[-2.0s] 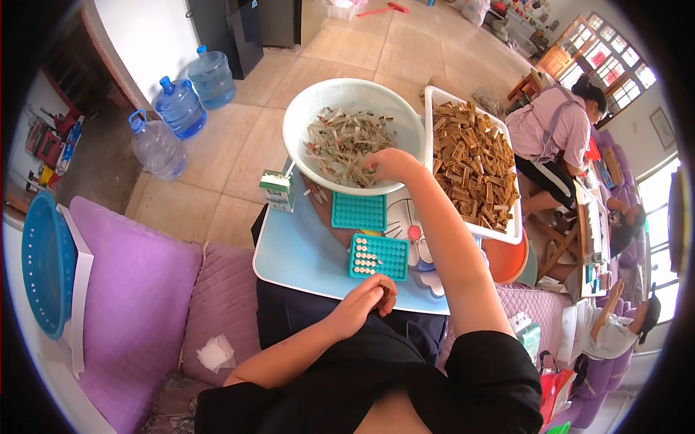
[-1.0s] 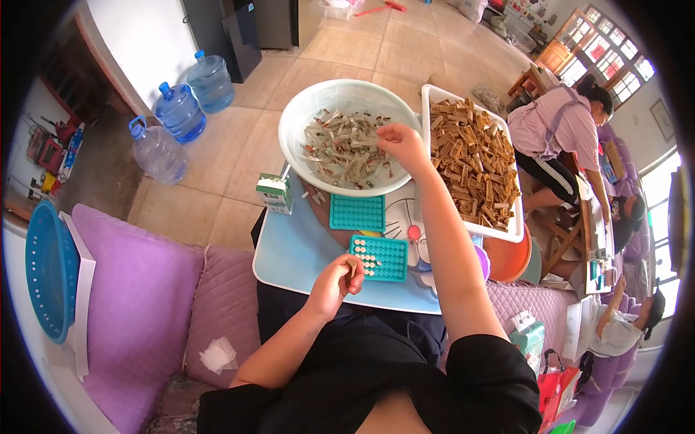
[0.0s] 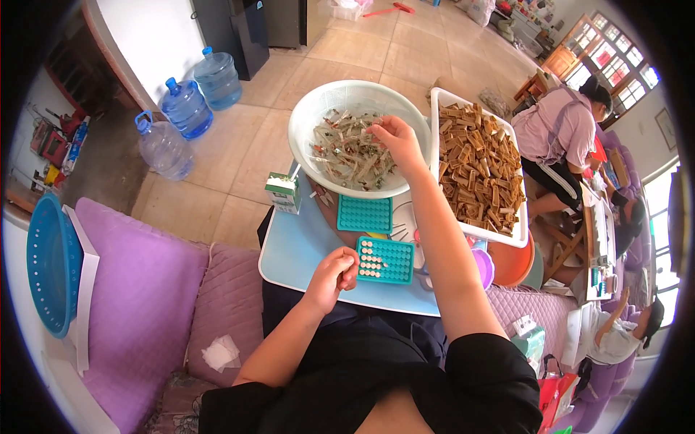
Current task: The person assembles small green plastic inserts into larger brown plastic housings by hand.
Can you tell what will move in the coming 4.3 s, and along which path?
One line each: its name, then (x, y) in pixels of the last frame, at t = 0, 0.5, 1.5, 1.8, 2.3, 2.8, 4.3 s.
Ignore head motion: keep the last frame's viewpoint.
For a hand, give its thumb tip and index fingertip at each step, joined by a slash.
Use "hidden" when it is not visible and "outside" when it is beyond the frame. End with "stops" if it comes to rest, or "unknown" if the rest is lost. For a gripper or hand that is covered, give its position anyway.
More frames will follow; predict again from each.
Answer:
brown plastic housing half: (351, 251) (348, 226) (376, 268) (384, 280) (383, 266) (386, 264) (380, 265)
green insert with LED wire bundle: (369, 132) (378, 261) (401, 300) (407, 309) (397, 302) (389, 295) (398, 304)
left hand: (348, 258)/(354, 263) (356, 232)/(366, 235) (401, 278)/(401, 263) (407, 277)/(407, 258) (381, 262)/(397, 248) (385, 274)/(391, 253) (369, 260)/(375, 247)
right hand: (374, 125)/(373, 124) (379, 266)/(375, 258) (418, 268)/(411, 262) (420, 269)/(411, 263) (409, 268)/(409, 260) (393, 276)/(403, 269) (387, 280)/(392, 254)

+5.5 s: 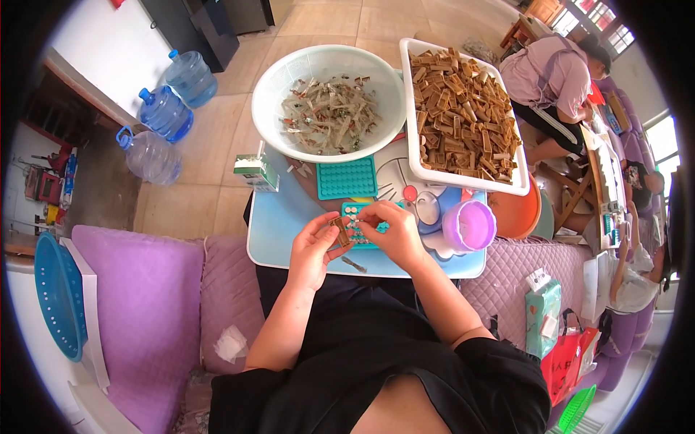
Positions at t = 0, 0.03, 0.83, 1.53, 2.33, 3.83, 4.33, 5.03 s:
brown plastic housing half: (341, 231) (343, 231) (358, 243) (352, 240) (360, 235) (375, 247) (357, 246) (325, 228)
green insert with LED wire bundle: (353, 264) (354, 265) (365, 274) (362, 272) (365, 272) (378, 270) (368, 272) (345, 255)
left hand: (332, 226)/(335, 213) (335, 227)/(338, 214) (350, 231)/(356, 220) (345, 232)/(352, 221) (365, 239)/(365, 222) (368, 250)/(374, 234) (350, 246)/(354, 229) (312, 226)/(314, 210)
right hand: (363, 226)/(362, 218) (360, 227)/(360, 218) (364, 235)/(363, 224) (377, 233)/(372, 216) (374, 234)/(376, 225) (384, 244)/(377, 231) (479, 136)/(479, 134) (490, 120)/(487, 113)

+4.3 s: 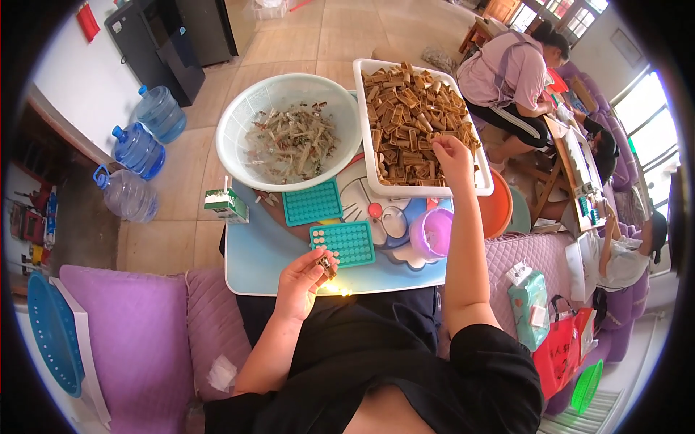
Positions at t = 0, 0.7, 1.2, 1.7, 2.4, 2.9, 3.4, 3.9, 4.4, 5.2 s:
brown plastic housing half: (326, 267) (293, 253) (294, 253) (309, 253) (327, 249) (332, 252) (335, 253) (333, 249) (333, 259) (341, 259)
green insert with LED wire bundle: (340, 291) (316, 277) (315, 277) (331, 277) (348, 278) (353, 279) (352, 279) hidden hidden hidden
brown plastic housing half: hidden hidden hidden (446, 143) (348, 245) (343, 245) (353, 242) (338, 251) (335, 259) (343, 259)
left hand: (319, 268)/(321, 251) (281, 252)/(282, 237) (281, 251)/(282, 236) (298, 252)/(299, 236) (312, 250)/(317, 232) (319, 252)/(322, 234) (323, 254)/(324, 235) (329, 257)/(326, 237) (340, 266)/(333, 239) (346, 265)/(339, 250)
right hand: (435, 145)/(435, 143) (445, 128)/(442, 121) (471, 135)/(470, 132) (447, 146)/(449, 144) (350, 249)/(346, 236) (349, 257)/(347, 238) (354, 254)/(353, 234) (341, 262)/(343, 242) (339, 273)/(338, 259) (336, 270)/(333, 245)

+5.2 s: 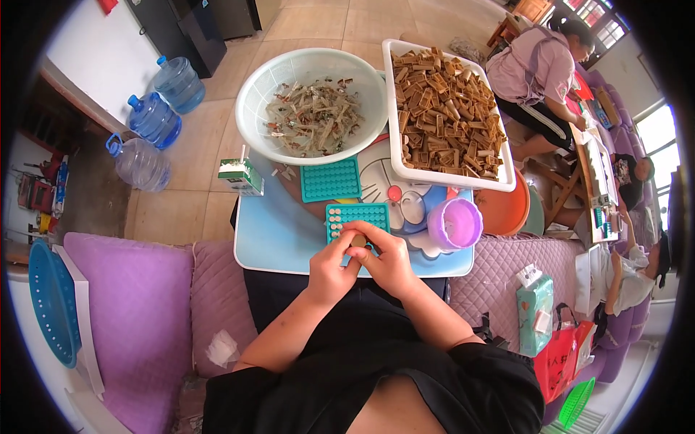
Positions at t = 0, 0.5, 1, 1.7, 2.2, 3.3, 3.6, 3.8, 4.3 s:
brown plastic housing half: (357, 241) (357, 253) (369, 261) (342, 260) (345, 255) (374, 244) (372, 243) stops
green insert with LED wire bundle: hidden (392, 276) (361, 282) (379, 280) (362, 278) (368, 293) stops
brown plastic housing half: (359, 241) (357, 253) (369, 261) (342, 260) (345, 255) (374, 244) (372, 243) stops
small clear plastic piece: hidden hidden hidden hidden (449, 224) (385, 240) (383, 240) (382, 239) hidden
left hand: (361, 248)/(356, 231) (360, 261)/(357, 237) (373, 262)/(377, 247) (356, 267)/(353, 256) (356, 262)/(353, 252) (372, 242)/(391, 239) stops
right hand: (351, 252)/(351, 225) (375, 261)/(372, 242) (364, 262)/(362, 237) (445, 228)/(442, 226) (453, 224)/(448, 219) (394, 243)/(398, 235) (394, 242)/(396, 238) (392, 242)/(395, 237) (385, 243)/(385, 237)

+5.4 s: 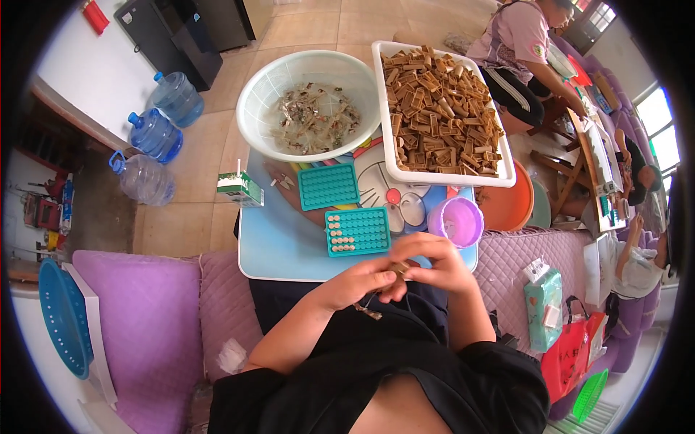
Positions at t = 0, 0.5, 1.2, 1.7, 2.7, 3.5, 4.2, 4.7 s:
brown plastic housing half: hidden hidden (426, 117) (305, 221) (289, 242) (341, 247) (356, 241) (360, 245)
green insert with LED wire bundle: hidden hidden hidden hidden (314, 115) (367, 243) (363, 286) (376, 255)
left hand: (392, 272)/(412, 271) (378, 268)/(397, 268) (366, 266)/(380, 259) (304, 227)/(308, 207) (300, 246)/(306, 236) (357, 245)/(359, 236) (355, 252)/(353, 221) (352, 248)/(357, 227)
right hand: (405, 271)/(404, 248) (514, 213)/(515, 208) (428, 120)/(431, 117) (322, 160)/(323, 165) (322, 111)/(314, 92) (370, 251)/(374, 238) (362, 250)/(364, 245) (361, 259)/(365, 219)

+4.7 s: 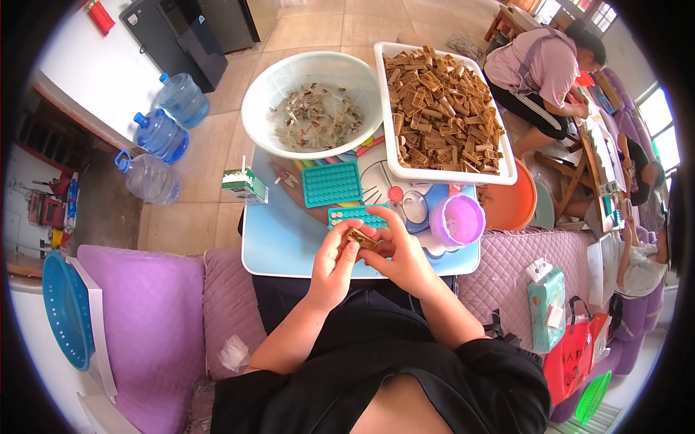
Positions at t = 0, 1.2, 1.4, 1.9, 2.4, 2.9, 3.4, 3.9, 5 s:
brown plastic housing half: (363, 240) (318, 241) (320, 240) (335, 244) (325, 245) (336, 244) (348, 237) (346, 236) (340, 241)
green insert with LED wire bundle: (379, 250) (335, 269) (332, 268) (343, 271) (339, 272) (343, 274) (352, 272) (357, 261) (356, 266)
silver button battery: hidden (351, 236) (349, 237) (330, 234) hidden hidden hidden hidden hidden
silver button battery: hidden hidden hidden hidden (351, 243) (359, 231) (350, 234) hidden hidden
left hand: (355, 242)/(360, 222) (311, 235)/(316, 223) (312, 234)/(315, 221) (330, 240)/(335, 225) (319, 238)/(325, 227) (331, 236)/(337, 225) (348, 239)/(351, 222) (351, 241)/(350, 218) (333, 242)/(334, 225)
right hand: (364, 253)/(368, 214) (356, 238)/(355, 230) (351, 239)/(352, 232) (343, 240)/(338, 230) (361, 241)/(355, 226) (362, 239)/(361, 228) (358, 237)/(359, 227) (354, 230)/(356, 218) (414, 129)/(420, 126)

